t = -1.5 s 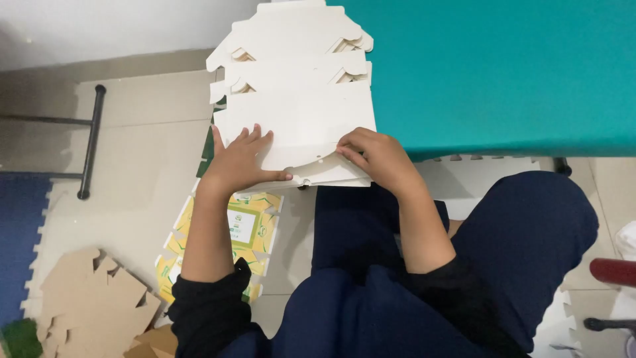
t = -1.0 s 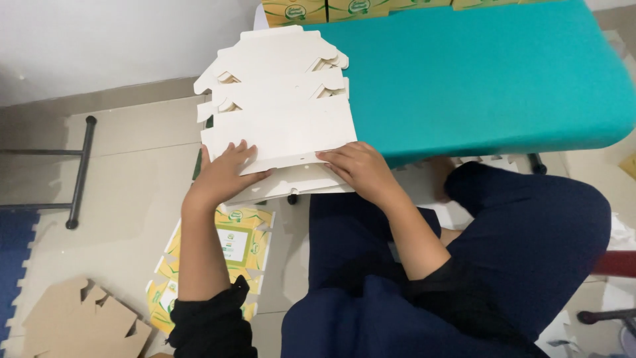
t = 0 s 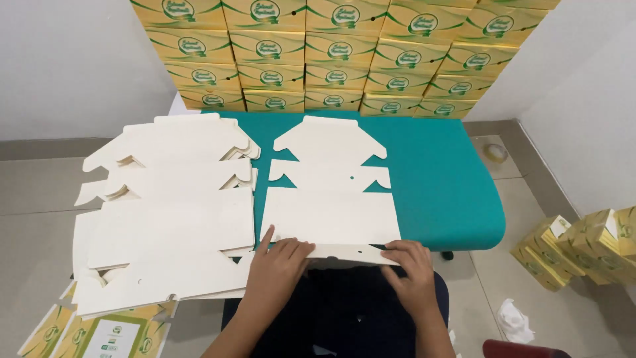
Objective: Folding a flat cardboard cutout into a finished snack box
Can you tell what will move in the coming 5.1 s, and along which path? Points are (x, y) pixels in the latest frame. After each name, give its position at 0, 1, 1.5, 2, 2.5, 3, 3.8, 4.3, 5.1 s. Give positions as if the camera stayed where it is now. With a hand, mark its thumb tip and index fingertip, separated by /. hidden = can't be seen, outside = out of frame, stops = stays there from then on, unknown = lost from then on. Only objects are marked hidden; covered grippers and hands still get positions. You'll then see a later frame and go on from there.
yellow and white cardboard box cutout: (331, 194) (343, 179) (343, 177) (338, 182) (333, 171) (334, 169) (336, 173) (340, 170) (344, 174)
left hand: (307, 260)/(309, 246) (341, 256)/(331, 211) (335, 252)/(322, 213) (345, 269)/(334, 225) (351, 243)/(341, 206) (353, 247)/(343, 204) (352, 253)/(343, 206) (361, 251)/(339, 202) (357, 225)/(340, 200)
right hand: (381, 267)/(384, 256) (359, 238)/(367, 215) (361, 238)/(360, 211) (371, 227)/(357, 222) (363, 181)/(357, 166) (350, 163)/(350, 151) (369, 192)/(368, 177) (356, 201)/(368, 175) (357, 210)/(371, 178)

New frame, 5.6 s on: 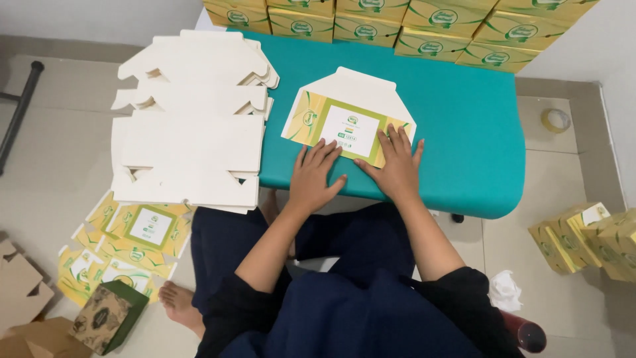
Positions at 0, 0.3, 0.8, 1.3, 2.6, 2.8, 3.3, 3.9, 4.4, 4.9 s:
yellow and white cardboard box cutout: (350, 119) (350, 117) (352, 119) (360, 125) (369, 118) (370, 120) (418, 92) (403, 124) (392, 122) (388, 128)
left hand: (346, 176)/(342, 148) (341, 173)/(340, 148) (329, 161)/(329, 137) (327, 139)/(308, 114) (359, 200)/(353, 150) (359, 195)/(351, 150) (362, 188)/(351, 145) (346, 163)/(359, 153) (313, 138)/(302, 117) (318, 171)/(322, 150)
right hand: (356, 161)/(378, 133) (355, 161)/(377, 132) (356, 165)/(380, 136) (383, 165)/(393, 144) (410, 163)/(406, 163) (428, 136)/(442, 116) (468, 111)/(466, 115) (346, 187)/(363, 159) (333, 174)/(333, 146) (324, 177)/(329, 153)

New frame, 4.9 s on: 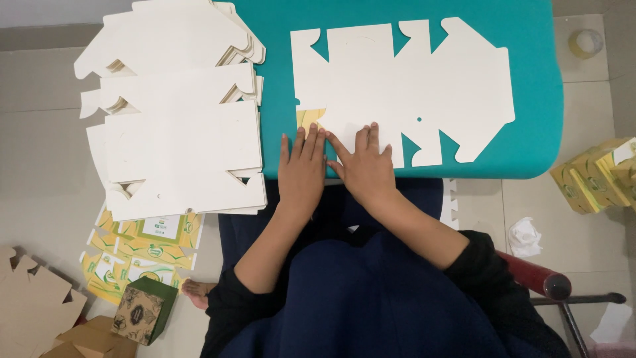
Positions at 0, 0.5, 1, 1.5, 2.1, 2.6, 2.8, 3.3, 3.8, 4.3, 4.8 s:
yellow and white cardboard box cutout: (397, 93) (398, 90) (400, 84) (401, 85) (404, 79) (395, 88) stops
left hand: (323, 154)/(323, 129) (342, 155)/(321, 130) (353, 166)/(327, 125) (360, 165)/(338, 129) (366, 177)/(340, 128) (384, 182)/(384, 129) (394, 189)/(390, 127) (399, 186)/(397, 131) stops
right hand: (330, 160)/(331, 130) (365, 173)/(354, 144) (386, 121)/(397, 98) (356, 143)/(348, 129) (395, 140)/(389, 126) (407, 174)/(408, 137) (430, 133)/(445, 105) (400, 139)/(401, 133) (412, 149)/(413, 135) (473, 132)/(487, 122) (439, 139)/(440, 134)

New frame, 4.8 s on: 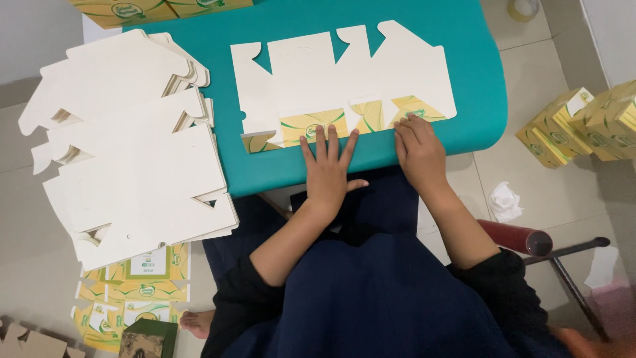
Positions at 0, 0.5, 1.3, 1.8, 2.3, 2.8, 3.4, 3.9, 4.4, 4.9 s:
yellow and white cardboard box cutout: (343, 87) (342, 87) (342, 88) (338, 92) (341, 92) (327, 111) (339, 117) (352, 111) (353, 127) (357, 109)
left hand: (366, 184)/(357, 129) (366, 184)/(358, 129) (368, 179)/(359, 126) (369, 180)/(360, 128) (373, 178)/(359, 127) (389, 201)/(399, 174) (352, 197)/(369, 191) (278, 152)/(272, 141) (240, 163)/(224, 140) (264, 154)/(259, 142)
right hand: (396, 130)/(395, 125) (430, 116)/(437, 116) (410, 127)/(413, 117) (423, 124)/(431, 108) (428, 75)/(424, 61) (431, 154)/(420, 137) (432, 160)/(419, 156) (376, 182)/(369, 169) (323, 187)/(314, 179) (296, 153)/(300, 125)

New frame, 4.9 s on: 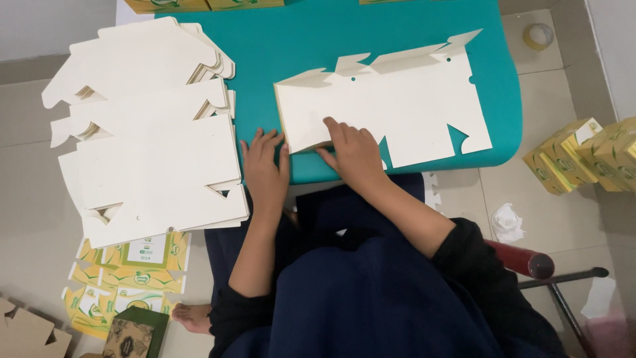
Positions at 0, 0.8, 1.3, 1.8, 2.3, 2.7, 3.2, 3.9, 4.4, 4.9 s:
left hand: (287, 144)/(283, 133) (293, 146)/(288, 141) (306, 150)/(289, 138) (331, 152)/(339, 130) (342, 156)/(344, 125) (345, 160)/(352, 131) (356, 157)/(351, 134) (356, 157)/(359, 131) (372, 179)/(361, 132) (372, 181)/(363, 132)
right hand: (319, 146)/(326, 119) (300, 151)/(297, 143) (335, 150)/(328, 141) (332, 165)/(328, 146) (363, 150)/(363, 131) (363, 128)/(369, 104) (372, 153)/(370, 140) (371, 176)/(374, 147) (413, 129)/(437, 101) (399, 134)/(404, 120)

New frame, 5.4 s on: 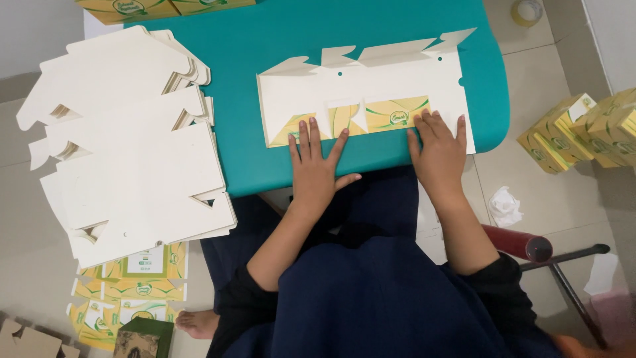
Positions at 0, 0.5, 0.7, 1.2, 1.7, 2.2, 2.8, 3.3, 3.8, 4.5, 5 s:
yellow and white cardboard box cutout: (365, 92) (364, 93) (363, 92) (364, 94) (366, 93) (365, 92) (360, 91) (335, 81) (332, 80) (324, 82) (326, 82)
right hand: (407, 131)/(416, 118) (371, 165)/(379, 141) (414, 171)/(425, 160) (432, 170)/(443, 171) (455, 127)/(458, 127) (459, 119)/(497, 87) (435, 118)/(430, 108) (406, 111)/(399, 107) (405, 105)/(398, 97) (381, 115)/(376, 106) (376, 113)/(377, 100)

